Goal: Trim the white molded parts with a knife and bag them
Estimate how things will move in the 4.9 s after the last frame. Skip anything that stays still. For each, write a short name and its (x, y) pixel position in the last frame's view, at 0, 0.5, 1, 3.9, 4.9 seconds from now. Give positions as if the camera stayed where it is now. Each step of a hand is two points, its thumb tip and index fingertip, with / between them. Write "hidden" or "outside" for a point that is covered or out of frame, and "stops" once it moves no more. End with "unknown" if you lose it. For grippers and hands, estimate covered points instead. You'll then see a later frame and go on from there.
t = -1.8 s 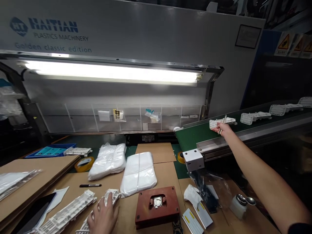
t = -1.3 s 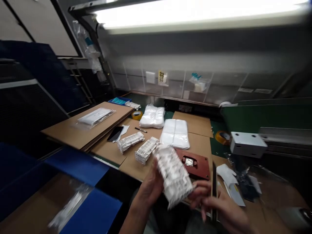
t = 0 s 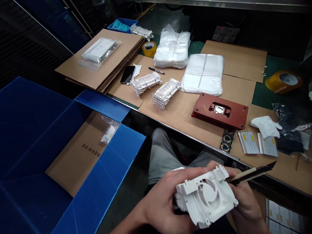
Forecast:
white molded plastic housing: (207, 197) (204, 197) (200, 195) hidden (183, 163)
slim trimming knife: (251, 174) (248, 172) (242, 169) (206, 163) (201, 167)
left hand: outside/(213, 173) (200, 229)/(208, 172) (198, 225)/(205, 170) unknown
right hand: (227, 189)/(211, 183) (223, 186)/(208, 184) (215, 181)/(206, 182) (238, 185)/(212, 162) (219, 167)/(199, 162)

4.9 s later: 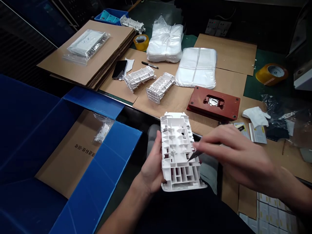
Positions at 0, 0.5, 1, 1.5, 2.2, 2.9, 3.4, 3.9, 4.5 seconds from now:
white molded plastic housing: (179, 153) (185, 160) (186, 159) (180, 146) (162, 138) (134, 139) (130, 140) (131, 140) (131, 137)
slim trimming knife: (196, 154) (202, 150) (204, 150) (204, 146) (204, 135) (199, 154) (197, 157) (197, 157) (186, 169)
left hand: (161, 132)/(192, 137) (171, 135)/(199, 137) (173, 135)/(200, 139) (167, 131)/(185, 129) (163, 138)/(152, 124) (153, 148)/(143, 125) (148, 149)/(136, 129) (149, 145)/(136, 127) (148, 140)/(131, 124)
right hand: (213, 153)/(193, 149) (203, 216)/(178, 190) (202, 211)/(182, 186) (194, 175)/(180, 152) (198, 133)/(197, 126) (190, 165)/(191, 143) (192, 164)/(191, 145) (189, 165)/(190, 145) (184, 183)/(182, 162)

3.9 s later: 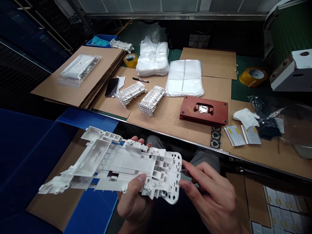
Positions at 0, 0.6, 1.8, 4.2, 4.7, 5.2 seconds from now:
white molded plastic housing: (121, 165) (122, 161) (173, 198) hidden hidden (197, 170)
slim trimming knife: (189, 174) (178, 190) (220, 139) outside outside (270, 197)
thin cotton swab: (278, 147) (278, 147) (278, 147) outside outside (227, 156)
left hand: (139, 168)/(126, 149) (138, 162)/(121, 147) (153, 159)/(191, 167) unknown
right hand: (182, 185)/(181, 162) (176, 206)/(174, 181) (196, 170)/(189, 153) outside outside (242, 183)/(233, 175)

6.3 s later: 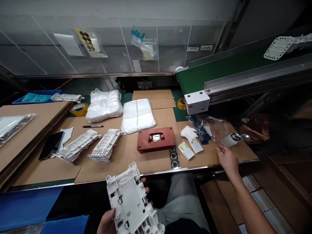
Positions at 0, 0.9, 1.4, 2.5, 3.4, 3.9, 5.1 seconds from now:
white molded plastic housing: (133, 203) (141, 220) (143, 220) (145, 226) outside outside outside
slim trimming knife: (222, 151) (184, 186) (166, 211) (169, 202) outside outside outside
metal heat sink with yellow strips: (186, 151) (167, 178) (144, 209) (146, 215) outside (155, 233) (154, 230)
thin cotton swab: (216, 143) (214, 150) (212, 154) stops
left hand: (123, 215)/(139, 186) (127, 217)/(135, 191) (136, 219)/(139, 196) (134, 229)/(141, 203) outside/(145, 214) outside/(153, 219) outside/(156, 221)
right hand: (217, 147)/(219, 149) (170, 187)/(171, 175) (152, 211)/(147, 203) (152, 214)/(153, 209) outside/(153, 221) outside/(157, 227) outside/(155, 222)

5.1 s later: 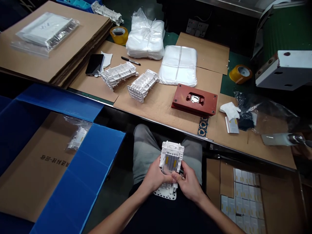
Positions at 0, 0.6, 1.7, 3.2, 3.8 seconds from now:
white molded plastic housing: (170, 170) (169, 170) (168, 166) (171, 156) (171, 159)
slim trimming knife: (182, 174) (182, 175) (181, 166) (208, 132) (215, 130)
metal heat sink with yellow strips: (171, 164) (170, 164) (170, 158) (172, 151) (172, 153)
left hand: (176, 180)/(171, 160) (177, 181)/(171, 160) (176, 174)/(171, 155) (174, 146)/(165, 137) (176, 155)/(167, 141)
right hand: (172, 172)/(171, 160) (173, 174)/(171, 161) (171, 165)/(170, 154) (205, 131)/(203, 128) (209, 126)/(209, 128)

